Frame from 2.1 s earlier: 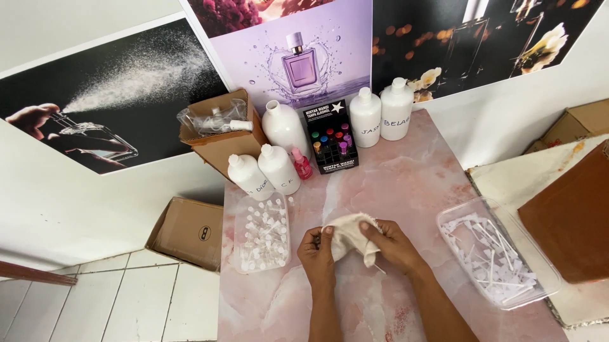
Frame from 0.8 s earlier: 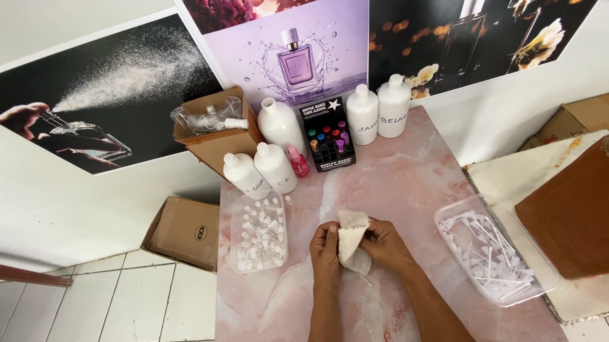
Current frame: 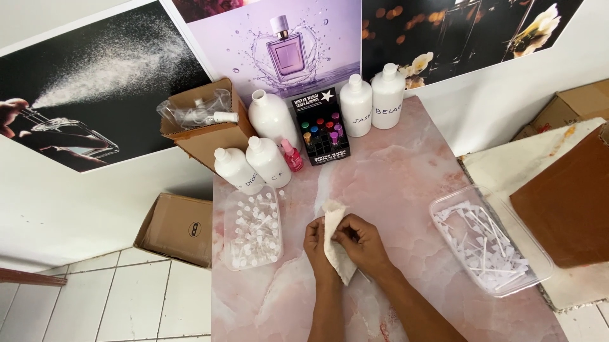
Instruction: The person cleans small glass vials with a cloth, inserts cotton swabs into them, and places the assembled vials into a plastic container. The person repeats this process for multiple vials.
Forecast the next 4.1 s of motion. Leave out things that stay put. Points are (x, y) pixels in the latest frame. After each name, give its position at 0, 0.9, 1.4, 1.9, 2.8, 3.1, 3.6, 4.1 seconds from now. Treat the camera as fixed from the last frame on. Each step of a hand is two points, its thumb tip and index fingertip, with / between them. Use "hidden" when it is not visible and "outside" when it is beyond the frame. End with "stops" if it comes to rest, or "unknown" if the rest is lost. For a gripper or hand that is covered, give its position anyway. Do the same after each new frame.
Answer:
cream cloth: (336, 241) (343, 225) (337, 229) (333, 236) (339, 225) (345, 227) (356, 218) (343, 221)
left hand: (323, 221)/(326, 223) (351, 225)/(346, 214) (340, 222)/(336, 217) (340, 226)/(335, 219) (338, 222)/(336, 208) (348, 224)/(346, 219) (360, 229)/(358, 221) (341, 220)/(343, 218)
right hand: (333, 235)/(337, 237) (348, 218)/(346, 212) (340, 218)/(360, 205) (340, 223)/(338, 216) (345, 220)/(337, 217) (345, 221)/(343, 218) (364, 206)/(359, 219) (347, 220)/(342, 217)

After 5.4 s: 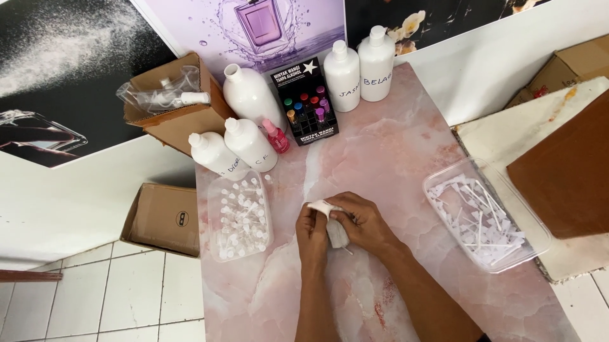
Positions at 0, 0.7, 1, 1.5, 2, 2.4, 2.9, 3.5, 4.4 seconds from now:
cream cloth: (331, 220) (339, 226) (346, 219) (343, 219) (346, 222) (340, 224) (341, 221) (346, 209) (333, 222)
left hand: (323, 206)/(330, 206) (316, 204)/(332, 218) (338, 211)/(335, 209) (335, 213)/(335, 216) (326, 209)/(325, 214) (325, 207)/(319, 201) (334, 209)/(325, 194) (318, 204)/(320, 195) (306, 207)/(316, 214)
right hand: (329, 212)/(322, 203) (328, 215)/(321, 210) (351, 195)/(345, 213) (344, 199)/(348, 213) (339, 209)/(338, 211) (331, 215)/(328, 201) (336, 208)/(331, 203) (356, 189)/(346, 189) (341, 195)/(330, 193)

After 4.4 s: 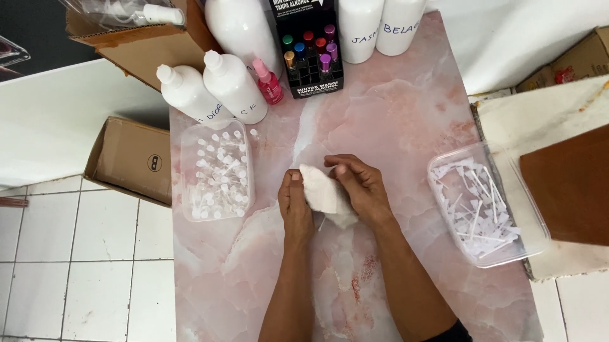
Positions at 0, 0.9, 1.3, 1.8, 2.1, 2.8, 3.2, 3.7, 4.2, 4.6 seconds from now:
cream cloth: (325, 195) (327, 195) (350, 183) (316, 166) (318, 171) (320, 198) (311, 197) (310, 181) (311, 181) (305, 181)
left hand: (296, 174)/(307, 183) (300, 173)/(307, 179) (287, 179)/(302, 167) (279, 176)/(306, 161) (297, 179)/(304, 159) (310, 184)/(319, 164) (314, 188)/(316, 164) (315, 179)/(306, 155) (317, 176)/(295, 170) (318, 186)/(303, 167)
right hand: (339, 167)/(326, 162) (323, 187)/(327, 188) (372, 164)/(359, 161) (308, 197)/(307, 174) (329, 177)/(321, 181) (323, 184)/(319, 187) (317, 191)/(312, 187) (323, 175)/(324, 171) (320, 181)/(314, 172) (318, 186)/(314, 170)

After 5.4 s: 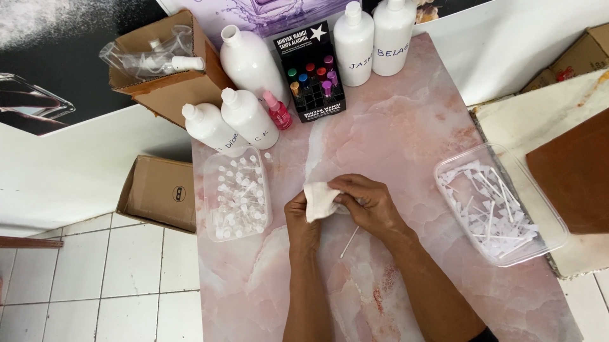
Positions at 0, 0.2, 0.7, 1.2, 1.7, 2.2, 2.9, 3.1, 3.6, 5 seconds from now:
cream cloth: (321, 199) (331, 196) (339, 200) (327, 192) (339, 198) (340, 195) (340, 187) (346, 186) (345, 188) (307, 189)
left hand: (330, 197)/(324, 185) (325, 191)/(324, 186) (331, 195)/(332, 190) (329, 189)/(328, 182) (324, 194)/(325, 190) (327, 193)/(324, 185) (336, 193)/(337, 182) (343, 196)/(341, 183) (351, 197)/(344, 189) (335, 191)/(321, 180)
right hand: (335, 196)/(327, 187) (332, 197)/(334, 183) (335, 197)/(332, 182) (335, 196)/(321, 194) (336, 197)/(335, 193) (336, 196)/(335, 188) (335, 190)/(336, 187) (339, 184)/(341, 187) (341, 181)/(347, 191) (325, 195)/(320, 180)

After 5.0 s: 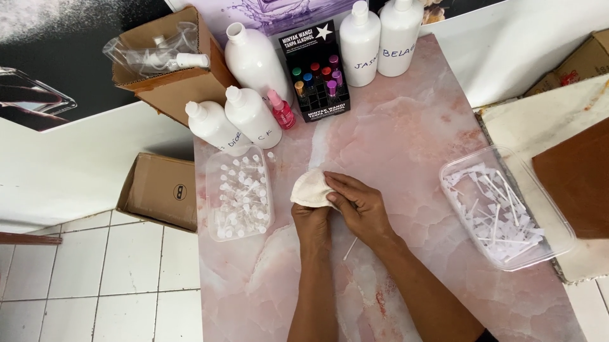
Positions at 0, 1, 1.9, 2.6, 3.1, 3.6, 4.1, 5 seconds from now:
cream cloth: (312, 189) (334, 213) (355, 186) (336, 189) (339, 187) (342, 196) (344, 187) (345, 188)
left hand: (340, 191)/(326, 180) (322, 187)/(314, 175) (356, 200)/(350, 187) (334, 188)/(331, 178) (327, 185)/(328, 181) (330, 189)/(333, 180) (337, 188)/(334, 178) (332, 188)/(329, 180)
right hand: (330, 195)/(325, 180) (333, 199)/(327, 206) (364, 178)/(358, 189) (330, 194)/(327, 179) (336, 189)/(329, 183) (333, 196)/(329, 183) (346, 182)/(336, 181) (340, 183)/(338, 187)

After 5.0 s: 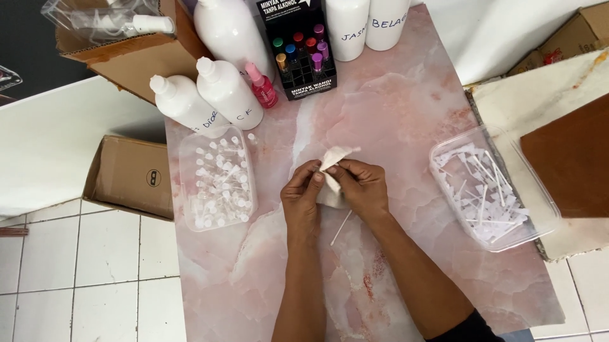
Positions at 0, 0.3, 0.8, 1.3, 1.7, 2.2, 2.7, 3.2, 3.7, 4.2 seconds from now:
cream cloth: (334, 171) (349, 153) (363, 139) (373, 147) stops
small clear glass vial: hidden (309, 170) (305, 176) (302, 182) (301, 178) (316, 182) (324, 186) (312, 172) stops
thin white swab stick: (341, 228) (341, 228) (341, 228) (337, 231) (338, 183) (335, 180) (331, 183) (324, 169) stops
left hand: (321, 171)/(317, 163) (315, 170)/(311, 159) (313, 174)/(309, 165) (309, 175)/(306, 167) (303, 177)/(302, 169) (319, 181)/(321, 172) (334, 187)/(332, 177) (311, 180)/(305, 164) (311, 169)/(305, 160) (313, 169)/(311, 155)
right hand: (329, 166)/(327, 170) (360, 152)/(350, 146) (357, 163)/(354, 155) (342, 224)/(335, 217) (356, 187)/(349, 186) (352, 180)/(344, 181) (340, 180)/(332, 181) (338, 169)/(330, 165) (326, 173)/(318, 172) (332, 171)/(326, 169)

